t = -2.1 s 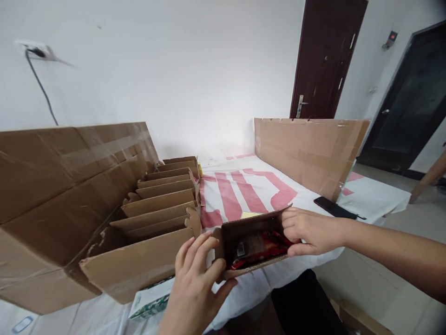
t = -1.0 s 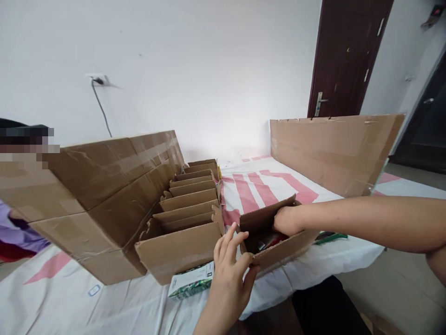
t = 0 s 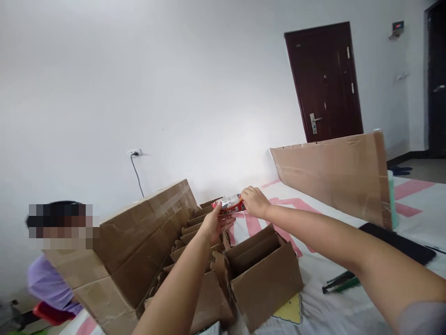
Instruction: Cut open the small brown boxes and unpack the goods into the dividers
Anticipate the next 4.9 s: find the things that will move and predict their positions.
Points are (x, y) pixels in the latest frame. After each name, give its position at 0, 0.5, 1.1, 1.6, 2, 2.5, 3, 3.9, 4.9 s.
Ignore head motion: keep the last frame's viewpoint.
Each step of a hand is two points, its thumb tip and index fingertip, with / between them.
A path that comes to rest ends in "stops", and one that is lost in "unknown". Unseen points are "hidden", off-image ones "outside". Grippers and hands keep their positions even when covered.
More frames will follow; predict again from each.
small brown cardboard box: (265, 277) (265, 277) (265, 277) (265, 277) (265, 277) (265, 277) (263, 265) (196, 309) (193, 297)
red snack packet: (229, 204) (237, 208) (261, 289) outside outside outside (291, 301) outside outside
green and white carton: (213, 330) (213, 330) (213, 330) outside (211, 315) (212, 291) (208, 297) hidden hidden
small brown cardboard box: (206, 296) (206, 296) (206, 296) (190, 290) (193, 274) (197, 259) (207, 233) stops
left hand: (220, 202)/(229, 209) (227, 209)/(225, 209) (215, 301)/(216, 277) outside/(205, 316) (200, 330)/(206, 294) (208, 305)/(208, 281) (246, 312)/(237, 284) outside outside
right hand: (245, 201)/(241, 201) (251, 200)/(256, 198) (286, 277)/(276, 249) outside/(282, 310) outside/(282, 324) outside/(288, 317) (304, 299)/(299, 278) outside/(241, 308) outside/(235, 333)

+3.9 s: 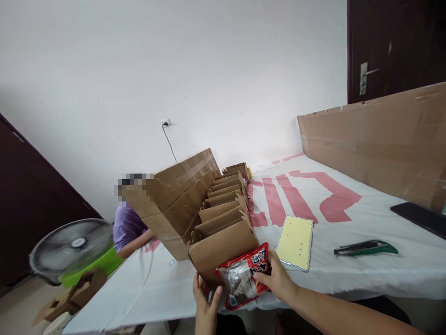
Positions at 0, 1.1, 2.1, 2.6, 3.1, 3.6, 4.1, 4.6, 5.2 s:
small brown cardboard box: (222, 244) (219, 236) (225, 217) (226, 218) (225, 212) stops
red snack packet: (244, 277) (229, 271) (232, 246) (226, 244) (226, 238) (225, 233) stops
left hand: (214, 282)/(195, 271) (227, 274)/(205, 256) (230, 247)/(214, 236) (230, 252)/(224, 239) (232, 243)/(228, 230) (233, 240)/(227, 226) (239, 241)/(233, 225) stops
right hand: (253, 274)/(256, 250) (257, 288)/(250, 264) (259, 287)/(251, 265) (258, 290)/(251, 269) (257, 291)/(251, 272) (255, 292)/(250, 277) (254, 222)/(253, 220) (247, 211)/(248, 207) (247, 212)/(248, 208)

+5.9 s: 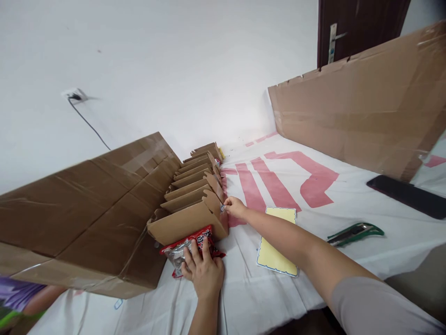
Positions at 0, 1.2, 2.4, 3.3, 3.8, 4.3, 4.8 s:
small blue-edged white label sticker: (223, 208) (244, 251) (242, 255) (232, 260) (226, 262) (220, 263) (220, 260)
left hand: (213, 256)/(204, 239) (242, 255)/(240, 256) (244, 255)/(240, 259) (235, 258)/(231, 263) unknown
right hand: (223, 209)/(224, 207) (245, 250)/(245, 247) (245, 250)/(243, 253) (239, 212)/(237, 213) (223, 223)/(217, 223) (220, 227)/(211, 217) (218, 241)/(220, 243)

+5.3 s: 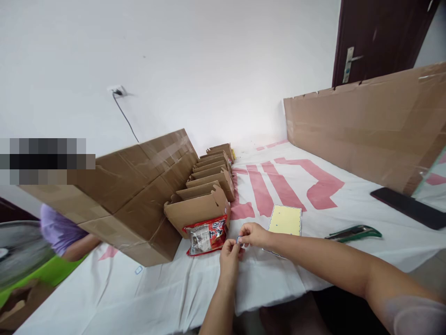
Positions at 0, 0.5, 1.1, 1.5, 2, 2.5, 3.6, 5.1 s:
small blue-edged white label sticker: (240, 241) (254, 231) (249, 215) hidden hidden hidden hidden (288, 229)
small blue-edged white label sticker: hidden hidden hidden hidden hidden (226, 209) (230, 206) (279, 214)
left hand: (242, 238)/(238, 246) (241, 240)/(238, 244) (270, 266)/(278, 252) (271, 266)/(276, 257) (272, 264)/(277, 256) stops
right hand: (237, 241)/(241, 237) (252, 233)/(255, 229) (248, 215)/(249, 213) (286, 234)/(285, 225) (276, 241)/(283, 234) (224, 214)/(226, 208) (229, 207)/(231, 207) (269, 198)/(271, 200)

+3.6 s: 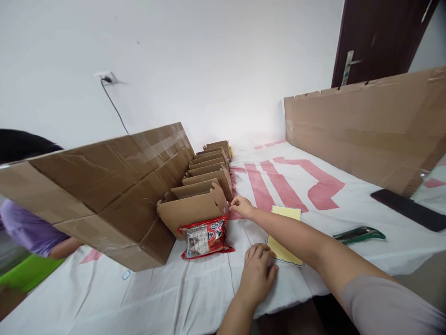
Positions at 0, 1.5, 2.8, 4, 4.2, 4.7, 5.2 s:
small blue-edged white label sticker: (229, 206) (281, 215) (280, 200) (271, 255) (275, 243) (281, 243) (286, 243)
left hand: (274, 268)/(278, 259) (273, 266)/(278, 259) (272, 267)/(278, 261) (267, 253)/(267, 254) (265, 253)/(266, 252) (290, 270)/(287, 250) (293, 269)/(289, 249)
right hand: (228, 207)/(230, 207) (270, 198)/(272, 200) (275, 196)/(275, 196) (269, 253)/(269, 251) (274, 239)/(272, 239) (286, 244)/(281, 241) (284, 243)/(284, 234)

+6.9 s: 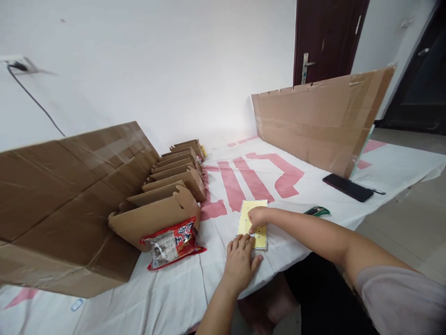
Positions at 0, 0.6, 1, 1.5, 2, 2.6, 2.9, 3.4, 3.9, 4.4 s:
small blue-edged white label sticker: hidden hidden hidden hidden hidden (253, 235) (252, 236) (252, 240) (252, 243) (251, 246)
left hand: (259, 256)/(256, 240) (258, 256)/(256, 239) (257, 257)/(256, 248) (234, 244)/(230, 241) (231, 243)/(230, 240) (255, 237)/(253, 240) (250, 239)/(249, 240) (251, 244)/(257, 244) (245, 251)/(258, 252) (234, 252)/(237, 250)
right hand: (250, 241)/(257, 228) (250, 237)/(258, 227) (249, 240)/(257, 228) (254, 218)/(258, 217) unknown

